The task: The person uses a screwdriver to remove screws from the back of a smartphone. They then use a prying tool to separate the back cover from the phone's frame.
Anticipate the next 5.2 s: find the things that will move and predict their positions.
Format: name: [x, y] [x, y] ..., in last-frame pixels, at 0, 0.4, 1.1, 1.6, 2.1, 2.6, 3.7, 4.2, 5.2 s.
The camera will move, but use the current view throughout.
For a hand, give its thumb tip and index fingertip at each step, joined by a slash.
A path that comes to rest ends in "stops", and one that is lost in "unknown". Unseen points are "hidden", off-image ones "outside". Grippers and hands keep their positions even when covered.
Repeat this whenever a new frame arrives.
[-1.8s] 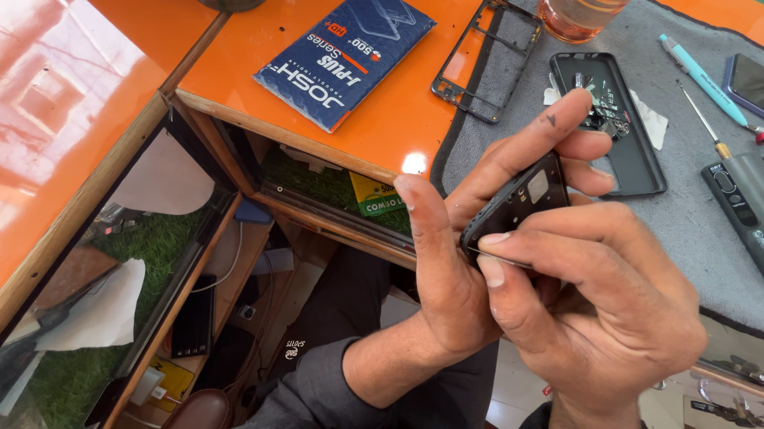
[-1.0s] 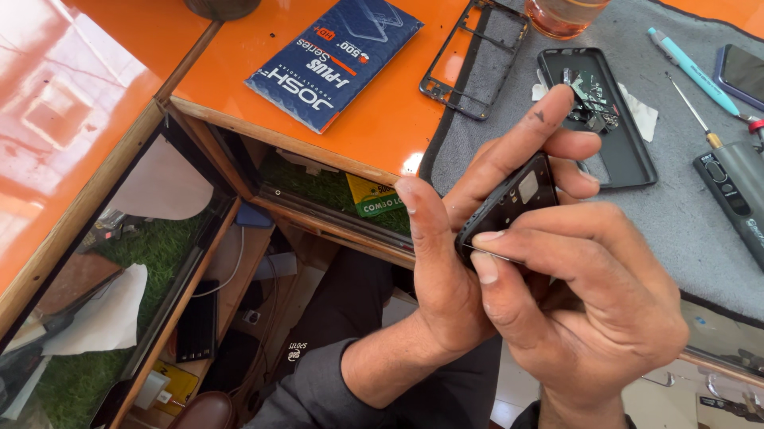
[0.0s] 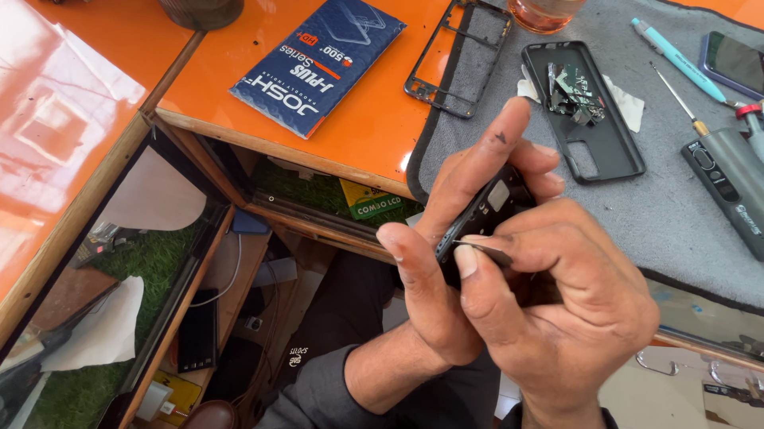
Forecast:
black smartphone body with white dots: [489, 224] [480, 224] [478, 224] [472, 226] [469, 238] [465, 240] [461, 238] [471, 257] [486, 282]
thin metal prying blade: [485, 250] [474, 250] [476, 255] [485, 238] [495, 227] [496, 232] [440, 286] [514, 244] [566, 295]
left hand: [385, 232]/[516, 149] [388, 226]/[499, 149] [387, 236]/[497, 155] [384, 235]/[493, 164] [394, 223]/[494, 153] [406, 227]/[504, 164] [376, 228]/[494, 166] [412, 246]/[500, 201] [333, 261]/[498, 170]
right hand: [468, 248]/[491, 247] [462, 246]/[483, 241] [461, 247]/[485, 241] [469, 234]/[491, 236] [481, 222]/[505, 224] [482, 232]/[502, 231] [420, 289]/[450, 275] [501, 248]/[506, 237] [561, 296]/[562, 267]

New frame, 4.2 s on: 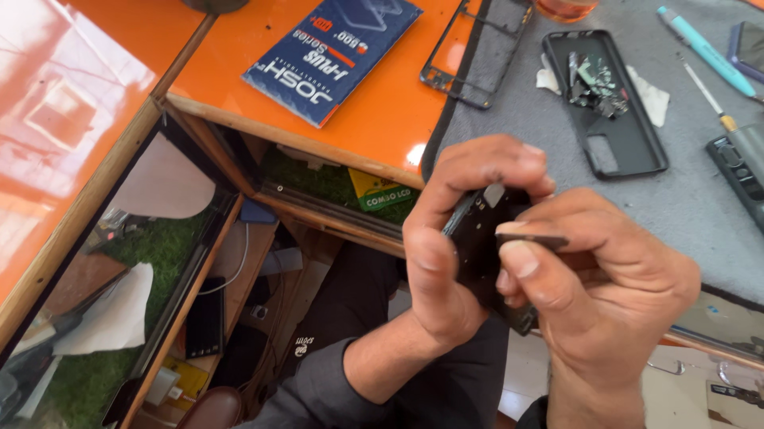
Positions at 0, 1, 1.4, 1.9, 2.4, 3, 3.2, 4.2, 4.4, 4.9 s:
black smartphone body with white dots: [487, 253] [504, 280] [493, 270] [502, 238] [502, 245] [496, 256] [496, 270] [501, 273] [499, 274] [504, 281]
thin metal prying blade: [531, 240] [585, 293] [517, 247] [501, 270] [501, 276] [509, 260] [528, 256] [532, 233] [537, 228] [560, 226]
left hand: [427, 241]/[517, 194] [344, 255]/[516, 162] [372, 245]/[498, 162] [391, 254]/[507, 177] [397, 264]/[507, 177] [411, 275]/[509, 183] [418, 285]/[510, 182] [397, 269]/[459, 146] [398, 269]/[459, 152] [417, 298]/[445, 165]
right hand: [517, 243]/[522, 232] [579, 293]/[581, 264] [518, 261]/[528, 228] [492, 275]/[511, 255] [490, 274]/[512, 261] [496, 250]/[525, 239] [514, 244]/[539, 241] [520, 227]/[545, 218] [526, 221]/[548, 213] [541, 217]/[560, 236]

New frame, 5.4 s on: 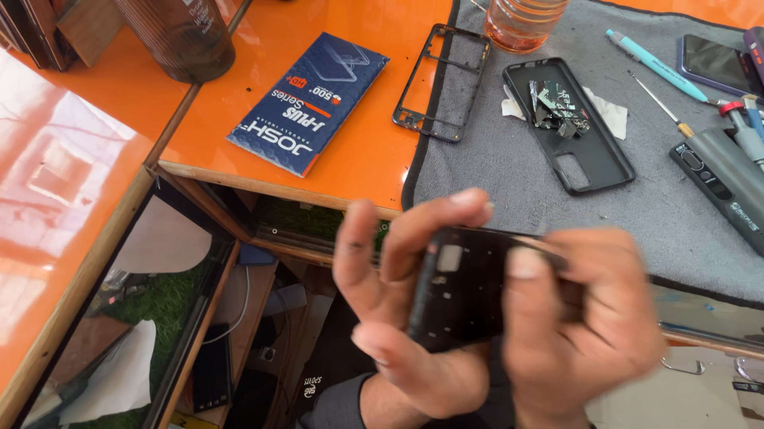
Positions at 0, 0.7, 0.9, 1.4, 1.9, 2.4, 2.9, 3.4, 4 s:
black smartphone body with white dots: [477, 290] [539, 262] [517, 225] [489, 201] [500, 206] [464, 189] [470, 181] [470, 184] [493, 197]
thin metal prying blade: [541, 250] [572, 159] [540, 202] [455, 314] [455, 317] [441, 282] [445, 281] [446, 285] [463, 252]
left hand: [359, 332]/[355, 196] [468, 196]/[564, 215] [472, 199]/[546, 203] [442, 181]/[517, 178] [447, 192]/[522, 191] [401, 187]/[476, 179] [407, 190]/[485, 182] [408, 197]/[481, 188] [428, 206]/[500, 206]
right hand: [539, 238]/[549, 258] [580, 174]/[580, 172] [562, 177]/[563, 158] [462, 306]/[457, 293] [462, 312]/[455, 297] [447, 284]/[447, 270] [451, 282]/[450, 265] [453, 283]/[451, 266] [468, 253]/[469, 240]

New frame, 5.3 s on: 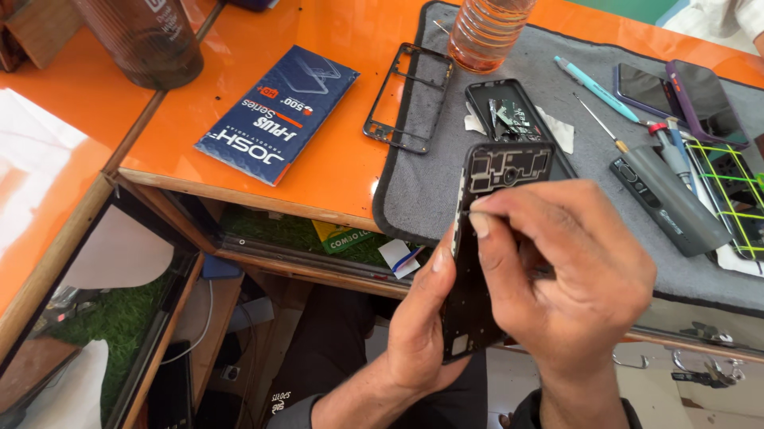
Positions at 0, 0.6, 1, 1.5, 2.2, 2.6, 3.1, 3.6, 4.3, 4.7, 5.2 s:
black smartphone body with white dots: [477, 253] [474, 269] [466, 292] [477, 304] [473, 326] [482, 303] [513, 336] [476, 330] [478, 327] [483, 338] [513, 294]
thin metal prying blade: [487, 213] [485, 212] [479, 226] [451, 276] [482, 295] [442, 339] [480, 403] [491, 311] [471, 274] [493, 253] [514, 270]
left hand: [439, 255]/[488, 205] [440, 269]/[492, 221] [423, 261]/[476, 220] [417, 217]/[490, 209] [439, 291]/[512, 232] [391, 309]/[537, 246] [407, 345]/[554, 297] [423, 236]/[523, 228] [440, 233]/[521, 221] [457, 242]/[526, 221] [457, 269]/[521, 230]
right hand: [486, 214]/[496, 198] [483, 209]/[498, 196] [474, 214]/[486, 210] [452, 268]/[464, 259] [476, 297]/[484, 273] [446, 327]/[445, 318] [483, 374]/[501, 361] [491, 316]/[485, 292] [466, 275]/[484, 265] [482, 253]/[503, 254] [491, 268]/[510, 277]

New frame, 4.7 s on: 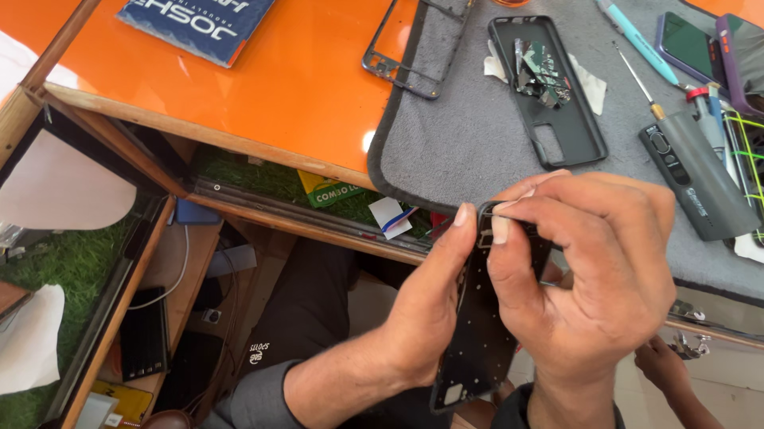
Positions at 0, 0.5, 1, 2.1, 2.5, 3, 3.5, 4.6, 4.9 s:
black smartphone body with white dots: [482, 310] [525, 265] [503, 248] [494, 252] [478, 273] [470, 269] [469, 275] [474, 280] [450, 268]
thin metal prying blade: [507, 217] [530, 238] [485, 260] [500, 252] [534, 222] [524, 228] [534, 227] [507, 238] [583, 297]
left hand: [466, 202]/[547, 185] [465, 232]/[542, 194] [457, 245]/[528, 186] [437, 245]/[521, 180] [432, 256]/[497, 198] [424, 268]/[492, 192] [418, 283]/[485, 201] [370, 315]/[464, 205] [268, 277]/[396, 196]
right hand: [494, 217]/[520, 220] [504, 235]/[524, 247] [464, 253]/[493, 252] [485, 240]/[512, 247] [513, 212]/[527, 230] [503, 220]/[522, 233] [516, 214]/[531, 240] [498, 227]/[505, 250] [585, 296]/[579, 290]

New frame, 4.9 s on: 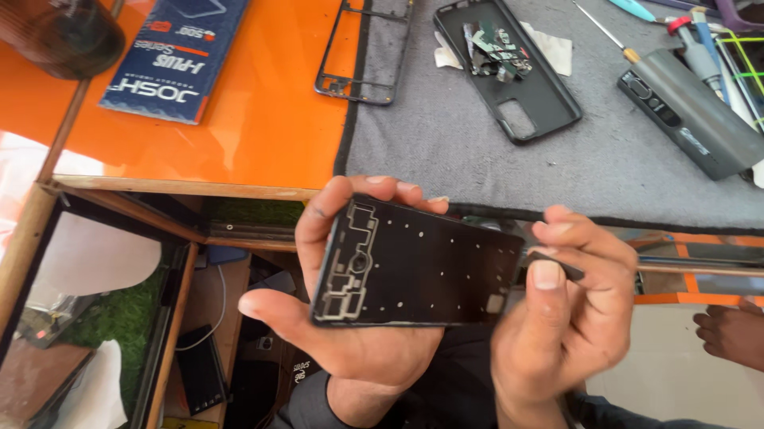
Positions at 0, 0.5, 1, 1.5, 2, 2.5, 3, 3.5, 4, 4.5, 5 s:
black smartphone body with white dots: [418, 265] [564, 278] [513, 217] [487, 205] [493, 204] [496, 203] [500, 206] [504, 209] [463, 183] [428, 173] [454, 174]
thin metal prying blade: [554, 265] [667, 192] [501, 386] [451, 336] [453, 332] [447, 329] [452, 328] [455, 317] [419, 300] [409, 318] [429, 246]
left hand: [246, 312]/[347, 209] [437, 218]/[548, 218] [407, 212]/[528, 182] [394, 197]/[497, 154] [397, 194]/[505, 169] [404, 203]/[487, 203] [414, 200]/[496, 214] [421, 193]/[503, 208] [351, 187]/[473, 155] [334, 200]/[440, 148] [384, 225]/[471, 170]
right hand: [554, 264]/[550, 258] [648, 179]/[630, 193] [482, 360]/[481, 327] [444, 337]/[446, 307] [468, 329]/[447, 304] [447, 308]/[444, 298] [453, 310]/[447, 295] [458, 303]/[452, 292] [426, 292]/[423, 273] [409, 306]/[412, 290] [437, 241]/[440, 221]

